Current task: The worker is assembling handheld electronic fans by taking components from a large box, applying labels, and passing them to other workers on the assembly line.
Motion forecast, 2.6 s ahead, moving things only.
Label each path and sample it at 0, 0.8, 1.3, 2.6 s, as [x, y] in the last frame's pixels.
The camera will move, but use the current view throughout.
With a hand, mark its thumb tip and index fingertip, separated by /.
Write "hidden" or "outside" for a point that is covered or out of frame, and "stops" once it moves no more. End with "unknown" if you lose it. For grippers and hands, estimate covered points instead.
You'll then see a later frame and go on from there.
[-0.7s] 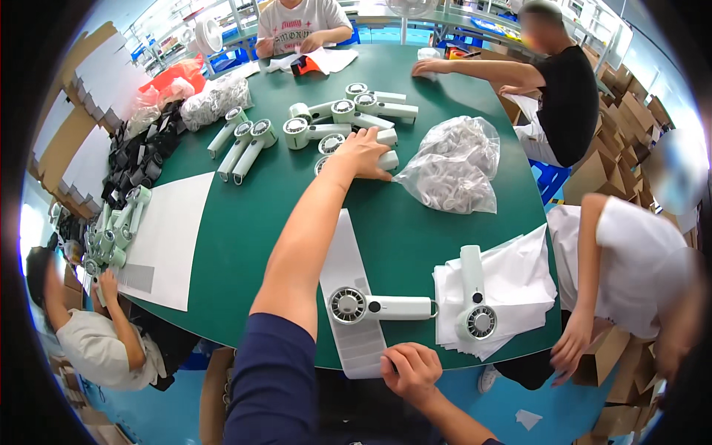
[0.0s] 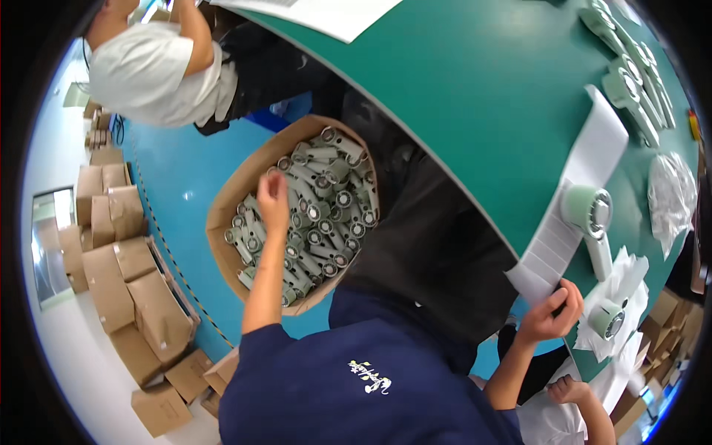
mint green handheld fan: hidden [306, 194] [298, 184] [518, 342]
left hand: [280, 182]/[277, 177] [317, 193]/[305, 199] [311, 180]/[300, 189] [462, 348]/[472, 324]
right hand: [563, 286]/[562, 280] [591, 295]/[592, 288] [585, 299]/[586, 291] [512, 336]/[523, 337]

